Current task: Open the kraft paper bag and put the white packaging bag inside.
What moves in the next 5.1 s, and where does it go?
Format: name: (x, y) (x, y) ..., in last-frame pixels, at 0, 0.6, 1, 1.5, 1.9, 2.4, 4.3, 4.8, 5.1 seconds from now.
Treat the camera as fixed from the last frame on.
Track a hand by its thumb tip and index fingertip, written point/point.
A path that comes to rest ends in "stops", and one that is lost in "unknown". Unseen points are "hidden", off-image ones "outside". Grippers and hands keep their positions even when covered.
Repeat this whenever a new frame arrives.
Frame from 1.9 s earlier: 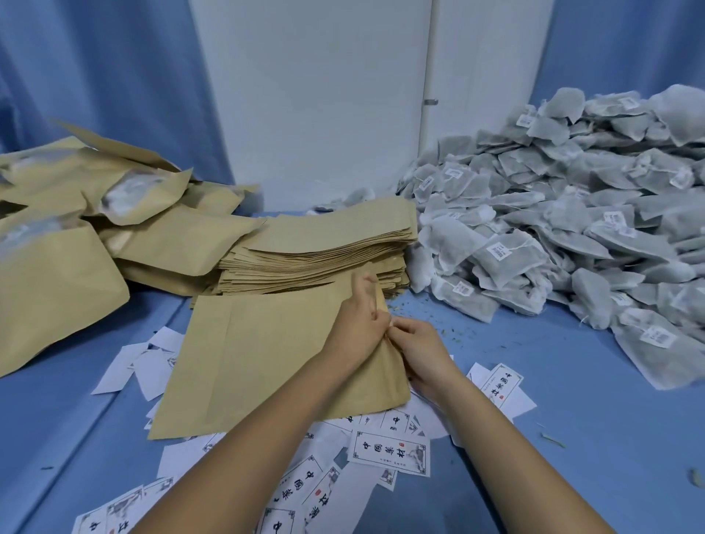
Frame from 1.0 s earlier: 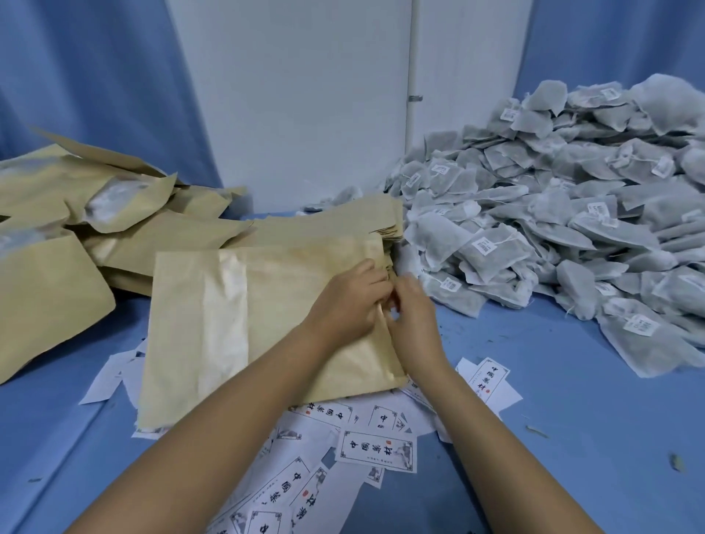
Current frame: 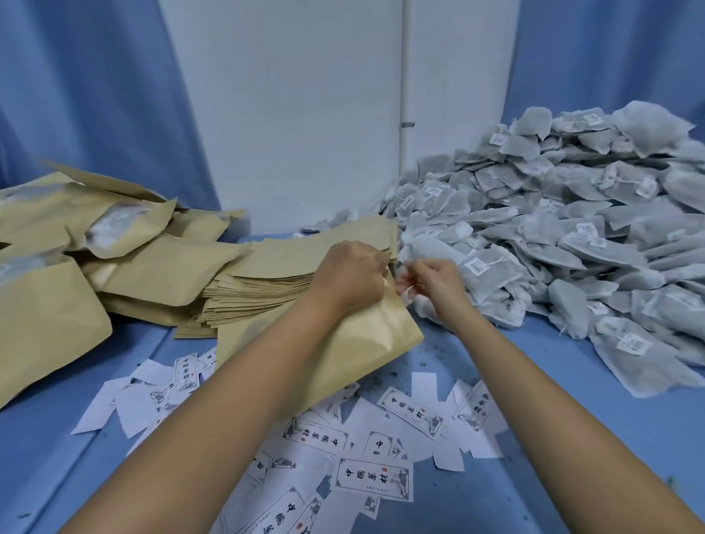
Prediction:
kraft paper bag: (319, 341) (309, 336) (298, 343) (292, 336) (314, 339) (320, 335) (267, 344) (268, 357) (280, 360)
white packaging sachet: (430, 251) (429, 247) (385, 286) hidden hidden hidden hidden hidden hidden
white packaging sachet: (490, 271) (490, 271) (490, 271) (490, 271) (519, 282) (502, 276) hidden hidden hidden
left hand: (374, 277)/(371, 285) (362, 279)/(366, 289) (357, 267)/(356, 279) (349, 270)/(350, 277) (370, 274)/(373, 282) (371, 269)/(379, 275) (293, 270)/(299, 277) (303, 284)/(309, 290) (323, 282)/(327, 293)
right hand: (398, 266)/(396, 278) (432, 264)/(437, 260) (385, 313)/(386, 318) (406, 264)/(401, 267) (492, 301)/(499, 271) (470, 286)/(479, 271) (314, 387)/(318, 362) (387, 301)/(380, 299) unknown

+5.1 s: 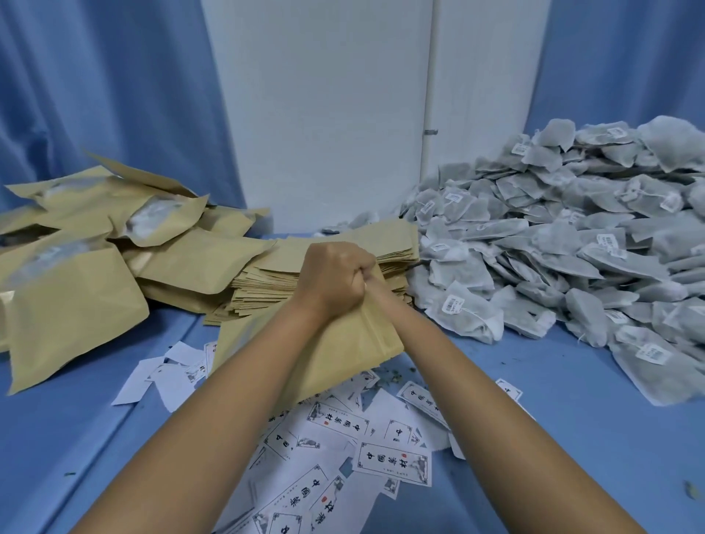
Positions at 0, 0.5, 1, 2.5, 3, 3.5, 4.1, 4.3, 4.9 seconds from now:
kraft paper bag: (311, 344) (298, 333) (280, 289) (350, 269) (349, 264) (357, 268) (367, 267) stops
left hand: (354, 273)/(356, 284) (343, 271)/(345, 282) (381, 285)/(388, 290) (341, 317)/(330, 306) (343, 316)/(333, 306) (349, 314)/(339, 306) (348, 322)/(349, 328) (346, 321)/(350, 327) (342, 325)/(347, 334)

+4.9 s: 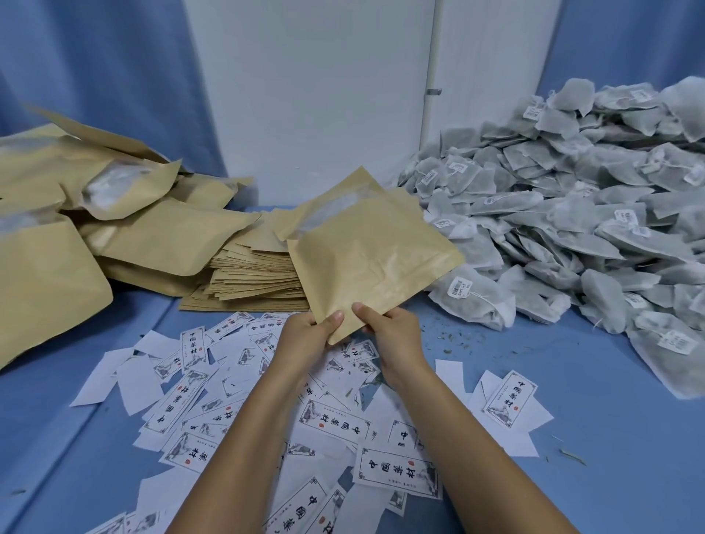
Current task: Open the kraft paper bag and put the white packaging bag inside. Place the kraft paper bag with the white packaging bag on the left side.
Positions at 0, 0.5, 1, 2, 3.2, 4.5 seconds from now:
kraft paper bag: (366, 251) (365, 253) (371, 250) (342, 225) outside outside
kraft paper bag: hidden hidden hidden hidden (331, 217) (318, 379)
left hand: (337, 312)/(344, 323) (347, 320)/(346, 320) (337, 311)/(336, 309) (280, 258)/(275, 245) (205, 286)/(208, 290) (425, 317)/(384, 307)
right hand: (354, 306)/(359, 317) (349, 313)/(353, 320) (381, 292)/(386, 288) (405, 249)/(393, 238) (273, 260)/(291, 228) (408, 306)/(384, 311)

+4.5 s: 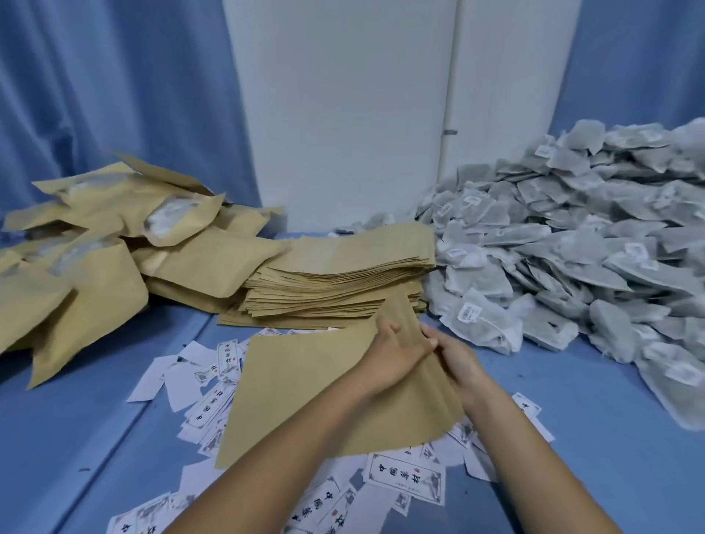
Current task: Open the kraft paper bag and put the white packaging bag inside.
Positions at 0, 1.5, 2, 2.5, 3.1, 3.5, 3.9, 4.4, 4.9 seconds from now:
kraft paper bag: (336, 391) (306, 381) (266, 340) (329, 368) (357, 351) (365, 352) (362, 356) (360, 347) (335, 352)
white packaging sachet: (485, 322) (485, 322) (485, 322) (485, 322) (482, 287) (463, 273) (479, 296) (441, 281) (422, 260)
left hand: (434, 338)/(397, 328) (382, 343)/(386, 349) (379, 303)/(381, 318) (404, 301)/(398, 309) (420, 283)/(409, 295) (424, 279)/(412, 290) (428, 282)/(416, 296) (414, 255)/(413, 269) (380, 263)/(385, 275)
right hand: (419, 328)/(397, 331) (396, 360)/(388, 354) (369, 338)/(359, 348) (377, 332)/(366, 348) (484, 298)/(483, 276) (449, 289)/(453, 273) (495, 296)/(499, 297) (439, 270)/(433, 264) (427, 257)/(418, 253)

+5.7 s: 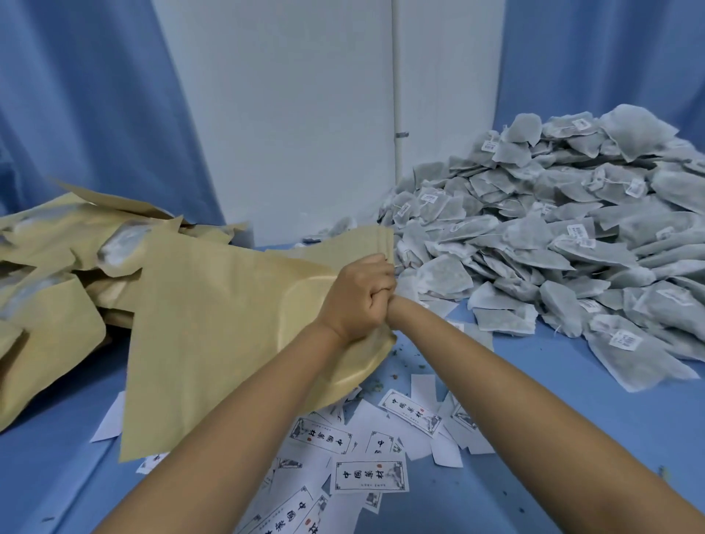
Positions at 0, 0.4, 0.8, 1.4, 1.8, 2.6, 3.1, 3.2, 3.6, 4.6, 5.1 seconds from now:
kraft paper bag: (248, 330) (287, 358) (289, 355) (279, 345) (291, 351) (266, 367) (224, 334) (228, 342) (202, 332) (250, 337) (277, 337)
white packaging sachet: (370, 304) (368, 327) hidden hidden hidden hidden hidden hidden hidden hidden hidden
white packaging sachet: hidden hidden hidden (406, 310) (430, 289) (357, 287) (322, 313) hidden hidden hidden hidden
left hand: (378, 284)/(375, 304) (335, 276)/(332, 293) (340, 285)/(335, 301) (326, 282)/(322, 297) (340, 286)/(338, 301) (335, 269)/(335, 285) (306, 269)/(303, 287) (329, 271)/(324, 291) (226, 253)/(223, 274) (275, 264)/(270, 284) (329, 282)/(323, 298)

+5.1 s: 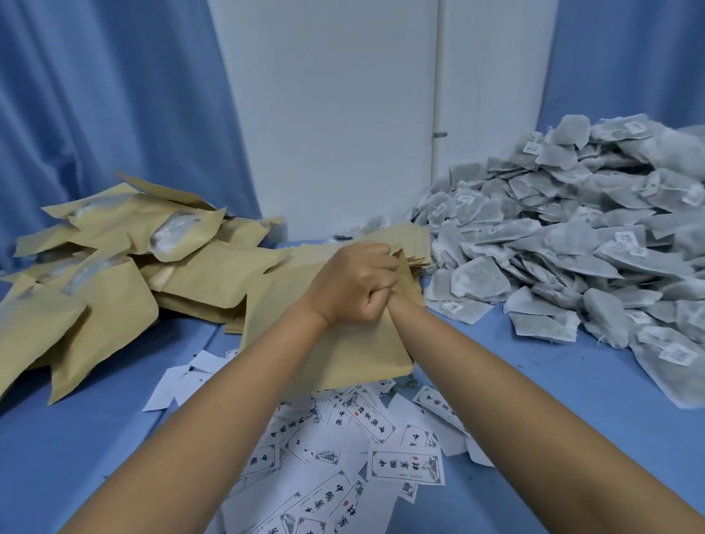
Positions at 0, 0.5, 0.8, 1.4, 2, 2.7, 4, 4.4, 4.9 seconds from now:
kraft paper bag: (325, 325) (331, 324) (328, 326) (302, 317) (334, 222) (365, 269) (375, 272) (383, 270) (384, 275)
left hand: (377, 275)/(370, 290) (359, 243)/(354, 260) (352, 244)/(348, 262) (399, 290)/(395, 299) (360, 291)/(355, 251) (346, 329)/(339, 318) (365, 327)/(357, 318) (367, 325)/(366, 322) (367, 329)/(372, 333)

